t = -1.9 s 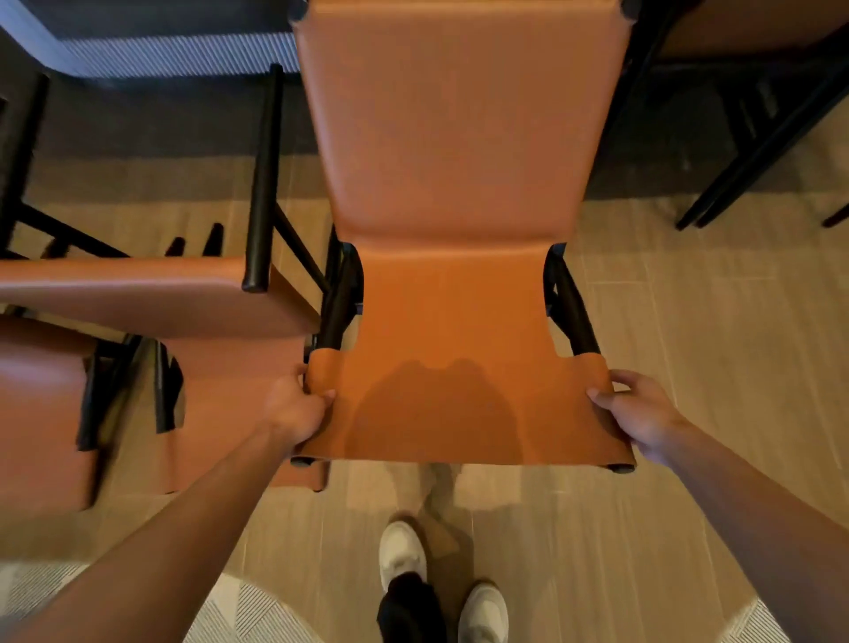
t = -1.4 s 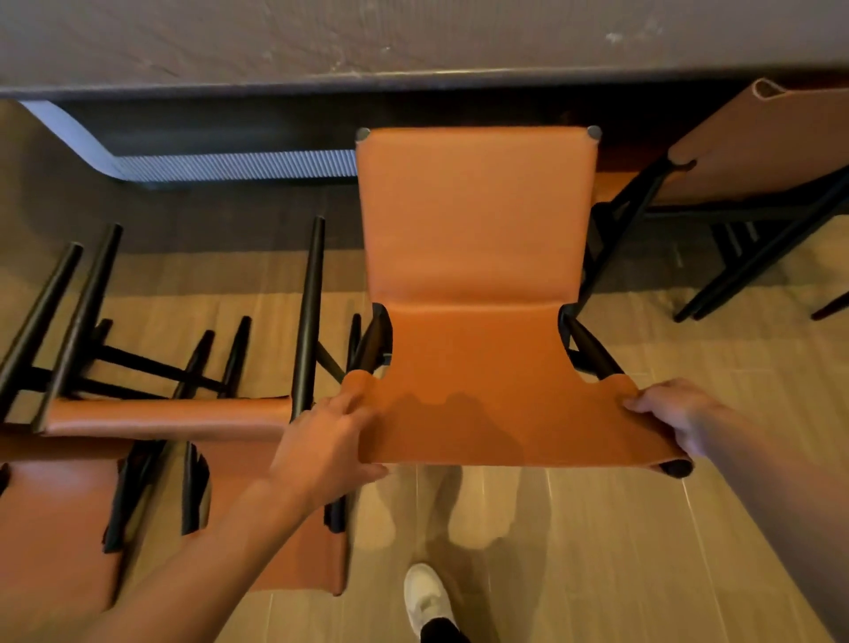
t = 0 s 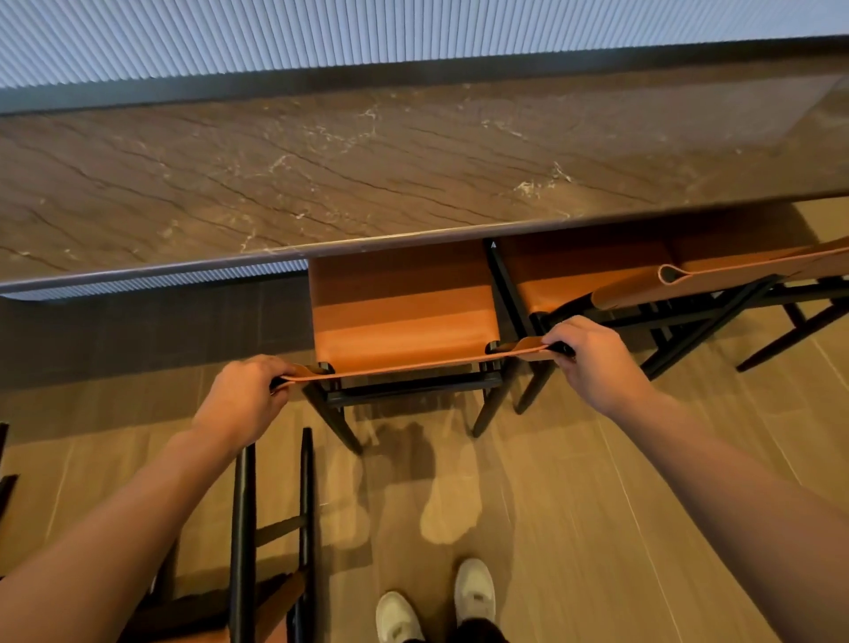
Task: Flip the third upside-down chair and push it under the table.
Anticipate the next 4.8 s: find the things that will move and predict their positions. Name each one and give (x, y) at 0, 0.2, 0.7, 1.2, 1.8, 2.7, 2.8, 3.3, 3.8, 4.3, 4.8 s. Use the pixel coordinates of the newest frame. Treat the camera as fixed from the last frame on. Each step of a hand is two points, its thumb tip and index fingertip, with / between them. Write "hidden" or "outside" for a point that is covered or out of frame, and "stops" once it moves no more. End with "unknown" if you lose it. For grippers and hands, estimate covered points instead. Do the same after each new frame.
orange leather chair with black legs: (409, 353) (409, 337) (410, 336) (410, 337) (410, 330) (430, 323) (431, 323) (435, 322) stops
left hand: (289, 389)/(300, 371) (289, 367)/(299, 350) (262, 325)/(277, 323) (289, 349)/(290, 367) (313, 355)/(306, 376) (344, 338)/(342, 354) (345, 337)/(343, 354) (338, 326)/(339, 340) (331, 349)/(324, 338) (324, 349)/(317, 335) (324, 345)/(319, 330)
right hand: (558, 358)/(544, 342) (550, 338)/(538, 321) (542, 275)/(538, 289) (532, 323)/(531, 335) (529, 324)/(529, 329) (555, 301)/(552, 307) (555, 300)/(553, 307) (552, 282)/(564, 293) (590, 313)/(589, 288) (583, 310)/(582, 287) (583, 310)/(581, 287)

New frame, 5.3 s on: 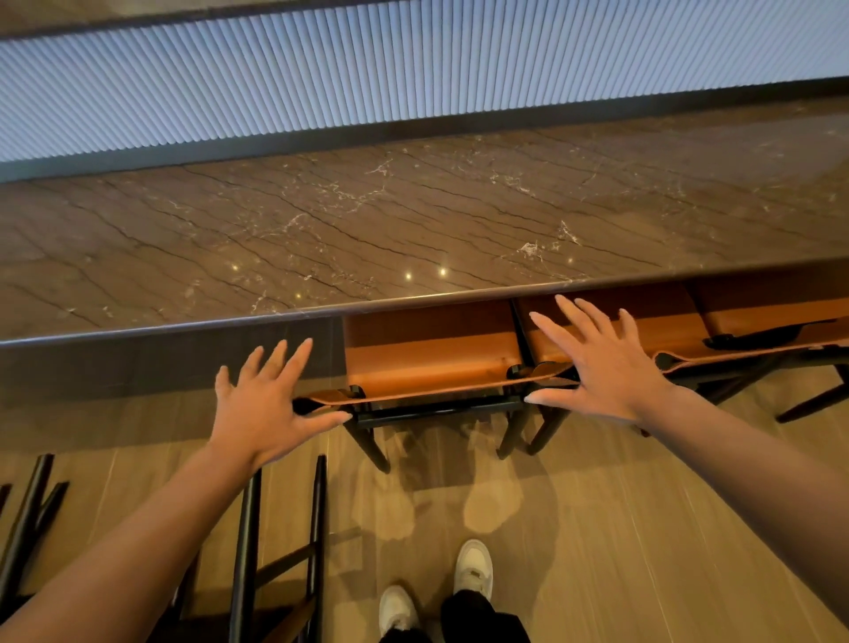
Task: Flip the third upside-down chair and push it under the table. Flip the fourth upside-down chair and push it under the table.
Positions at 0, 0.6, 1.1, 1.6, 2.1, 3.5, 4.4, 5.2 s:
orange leather chair with black legs: (245, 610) (245, 610) (245, 610) (245, 610) (245, 610) (250, 595) (187, 587) (121, 515)
left hand: (345, 407)/(306, 334) (162, 607)/(121, 450) outside unknown
right hand: (528, 390)/(533, 310) (374, 558)/(419, 431) outside unknown

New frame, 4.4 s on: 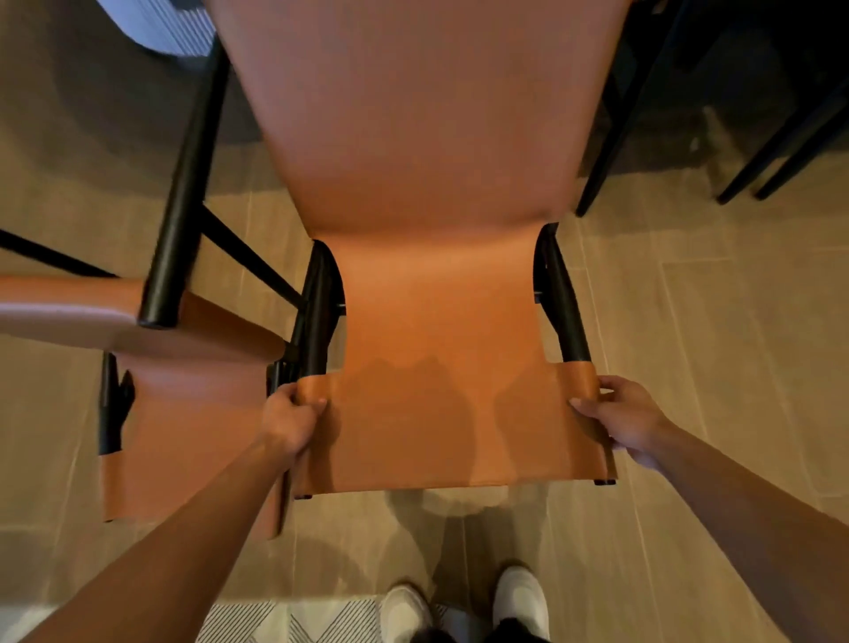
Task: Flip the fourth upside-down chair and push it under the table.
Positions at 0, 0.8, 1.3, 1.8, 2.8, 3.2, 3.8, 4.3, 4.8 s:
orange leather chair with black legs: (435, 236) (411, 2) outside outside outside outside outside outside outside
left hand: (324, 396)/(302, 385) (237, 185)/(262, 132) outside outside outside outside outside outside outside
right hand: (569, 399)/(581, 382) (605, 78)/(633, 89) outside outside outside outside outside outside outside

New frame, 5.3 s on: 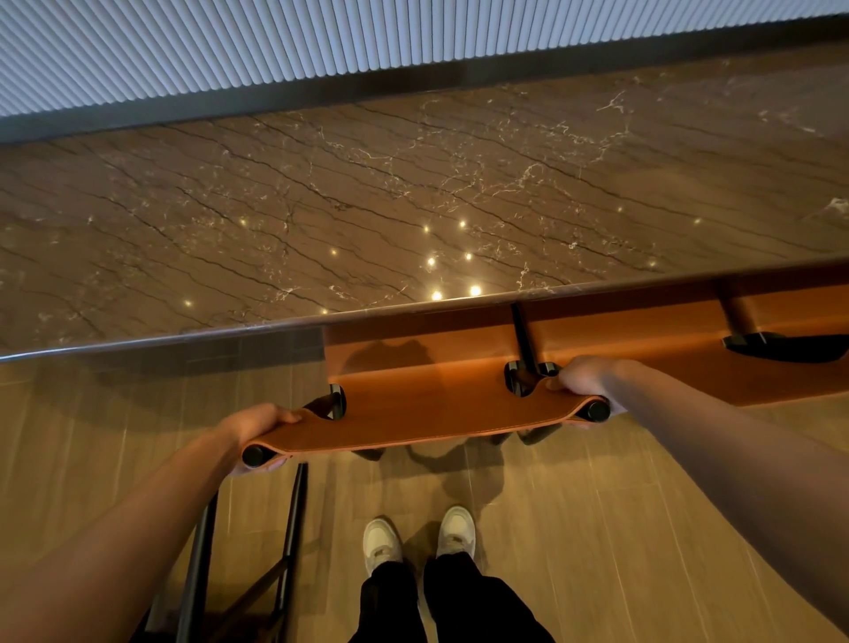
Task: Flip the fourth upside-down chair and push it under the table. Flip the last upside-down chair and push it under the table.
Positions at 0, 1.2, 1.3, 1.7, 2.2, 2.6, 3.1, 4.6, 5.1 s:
orange leather chair with black legs: (424, 371) (427, 373) (427, 372) (428, 378) (427, 380) (432, 388) (432, 389) (284, 464) (284, 464)
left hand: (302, 422)/(297, 438) (299, 432)/(293, 460) (312, 416)/(291, 455) (337, 491)/(333, 418) (282, 457)/(295, 441) (294, 474)/(309, 453) (293, 482)/(306, 442) (314, 510)/(254, 423) outside
right hand: (550, 386)/(555, 400) (560, 390)/(567, 402) (558, 371)/(572, 383) (566, 462)/(548, 395) (585, 417)/(570, 408) (603, 421)/(583, 412) (617, 436)/(595, 398) (556, 503)/(540, 378) outside

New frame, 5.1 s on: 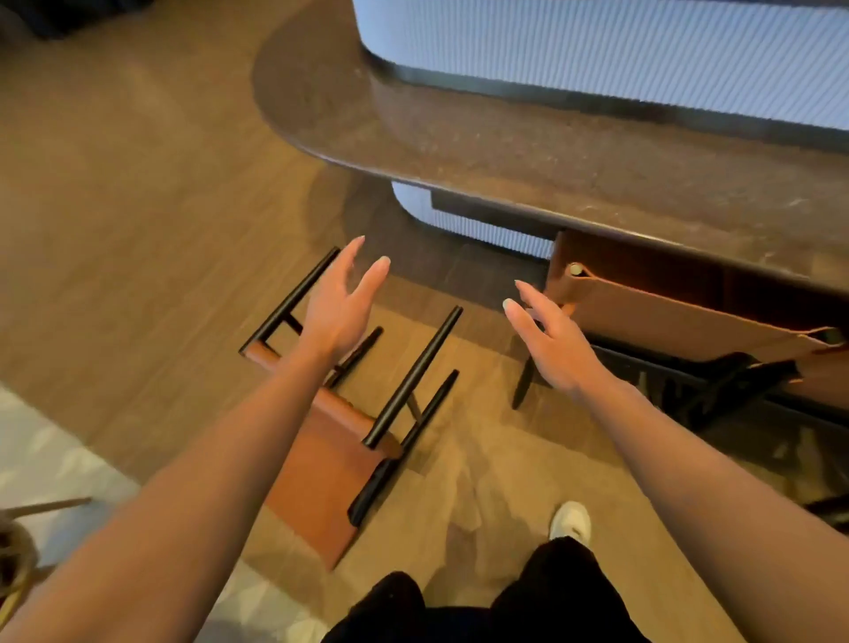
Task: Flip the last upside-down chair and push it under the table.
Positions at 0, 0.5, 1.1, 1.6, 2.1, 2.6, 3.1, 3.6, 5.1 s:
orange leather chair with black legs: (338, 431) (338, 431) (338, 431) (338, 431) (338, 431) (338, 431) (338, 431) (338, 431) (361, 416)
left hand: (385, 259)/(363, 236) (54, 391)/(64, 373) (158, 248)/(174, 245) (177, 277)/(190, 290) (159, 334)/(174, 346) (156, 345)/(171, 358) (186, 378)/(198, 390) (232, 414)/(241, 422) (252, 450)/(258, 458)
right hand: (508, 299)/(513, 278) (188, 409)/(229, 373) (240, 263)/(271, 262) (222, 329)/(242, 333) (227, 362)/(241, 370) (228, 404)/(229, 413) (267, 415)/(265, 429) (323, 451)/(319, 461) (336, 522)/(344, 525)

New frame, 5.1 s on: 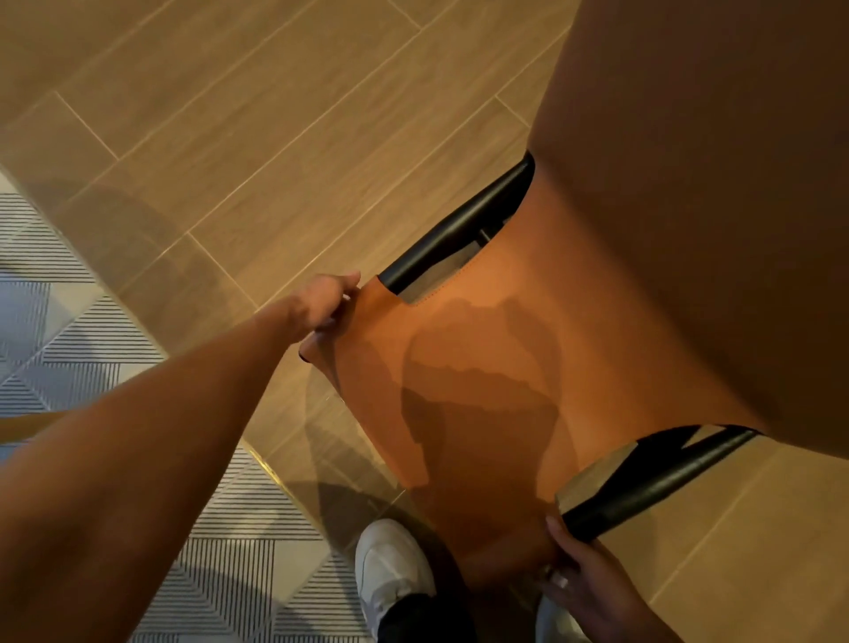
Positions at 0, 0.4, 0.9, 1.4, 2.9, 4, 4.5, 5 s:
orange leather chair with black legs: (630, 292) (771, 222) outside hidden hidden hidden hidden hidden
left hand: (358, 277)/(364, 299) (376, 235)/(378, 231) outside unknown
right hand: (539, 519)/(539, 517) (716, 570)/(674, 570) outside unknown

